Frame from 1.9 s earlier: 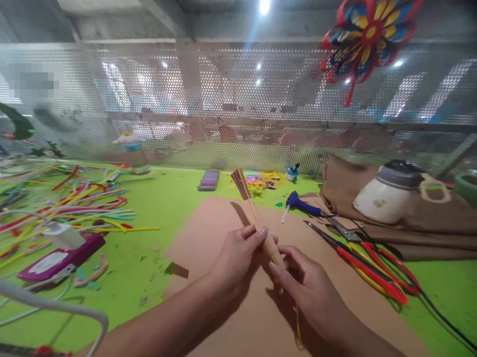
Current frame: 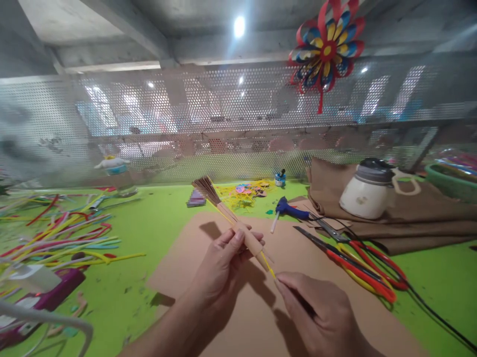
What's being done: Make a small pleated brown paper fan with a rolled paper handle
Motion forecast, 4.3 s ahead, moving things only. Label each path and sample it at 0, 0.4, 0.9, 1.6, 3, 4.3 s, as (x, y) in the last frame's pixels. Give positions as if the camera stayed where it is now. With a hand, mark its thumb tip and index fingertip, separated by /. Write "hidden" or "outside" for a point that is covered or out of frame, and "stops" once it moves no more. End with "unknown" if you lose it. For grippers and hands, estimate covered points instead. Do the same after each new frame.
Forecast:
pleated brown paper fan with rolled handle and yellow string: (233, 221) (234, 222) (232, 221) (239, 228) (243, 231) (223, 223)
left hand: (246, 230)/(251, 230) (246, 230)/(251, 232) (246, 230)/(251, 230) (253, 235)/(257, 237) (255, 238)/(256, 242) (247, 231)/(250, 231)
right hand: (284, 287)/(273, 292) (281, 293)/(269, 286) (279, 283)/(271, 277) (275, 293)/(272, 299) (254, 318)/(258, 330) (269, 270)/(270, 274)

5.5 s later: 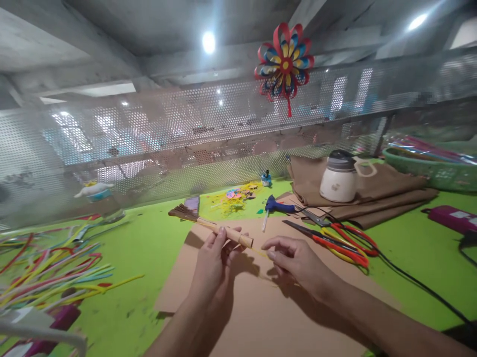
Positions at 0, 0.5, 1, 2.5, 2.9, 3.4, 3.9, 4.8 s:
pleated brown paper fan with rolled handle and yellow string: (212, 227) (218, 225) (247, 238) (265, 256) (236, 230) (223, 226) (243, 232) (266, 235)
left hand: (229, 228)/(233, 229) (237, 228)/(238, 231) (248, 240)/(257, 244) (266, 266)/(276, 266) (240, 234)/(246, 232) (226, 227)/(234, 225) (251, 242)/(252, 242) (262, 260)/(262, 264)
right hand: (264, 255)/(262, 256) (263, 278)/(266, 292) (291, 249)/(299, 269) (274, 208)/(274, 220) (260, 251)/(256, 262) (262, 281)/(268, 298) (265, 238)/(270, 253) (254, 250)/(255, 250)

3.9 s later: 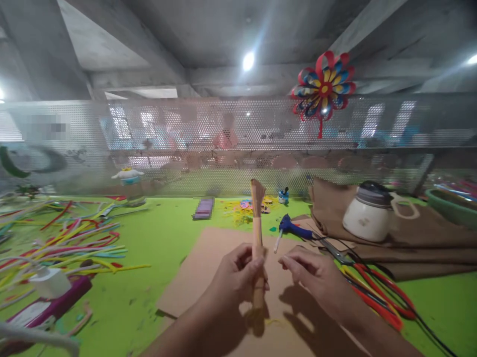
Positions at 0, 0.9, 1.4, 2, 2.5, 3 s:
pleated brown paper fan with rolled handle and yellow string: (258, 246) (280, 256) (281, 262) (282, 264) (274, 267) (246, 242)
left hand: (266, 259)/(266, 259) (273, 282)/(271, 286) (280, 276)/(285, 282) (285, 286)/(281, 292) (282, 284)/(281, 282) (255, 248)/(252, 250)
right hand: (282, 259)/(284, 277) (267, 268)/(267, 268) (272, 266)/(273, 270) (273, 268)/(277, 271) (268, 264)/(269, 265) (288, 222)/(288, 218)

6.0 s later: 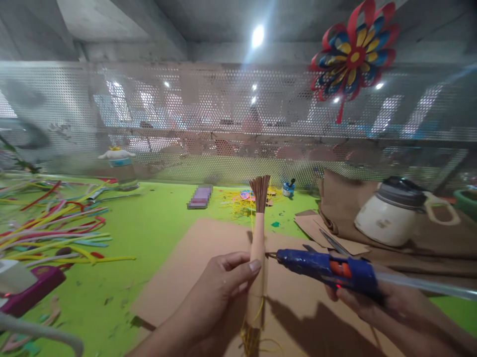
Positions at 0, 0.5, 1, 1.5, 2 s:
right hand: (335, 286)/(327, 288) (332, 285)/(327, 288) (334, 285)/(317, 273) (332, 283)/(320, 286) (334, 280)/(340, 298)

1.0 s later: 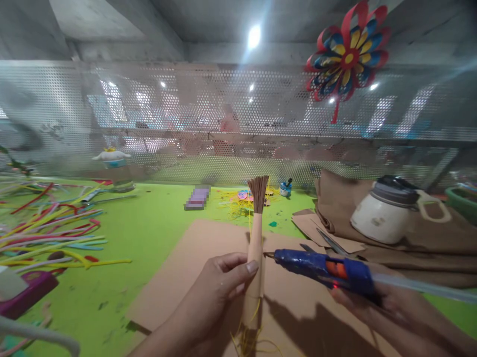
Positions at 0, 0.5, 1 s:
right hand: (330, 284)/(314, 272) (328, 282)/(316, 285) (330, 278)/(337, 297)

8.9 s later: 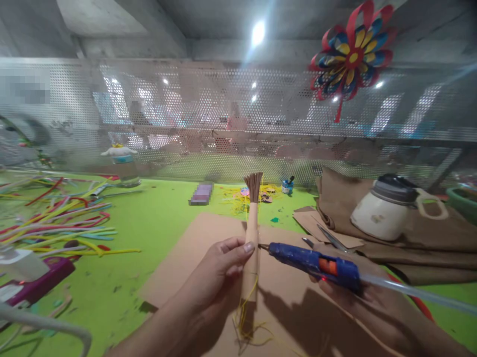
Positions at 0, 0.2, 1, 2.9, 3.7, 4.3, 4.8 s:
blue hot glue gun: (316, 265) (315, 278) (305, 222) (298, 217) (300, 243) (312, 253) (312, 253)
left hand: (258, 247)/(258, 249) (255, 242)/(254, 243) (262, 258)/(259, 259) (261, 258)/(255, 260) (263, 259)/(256, 260) (265, 255)/(260, 250) (267, 260)/(260, 252)
right hand: (311, 280)/(329, 293) (311, 293)/(326, 306) (309, 230)/(302, 221) (303, 214)/(302, 208) (312, 250)/(301, 238) (265, 279)/(265, 273) (259, 276)/(257, 285)

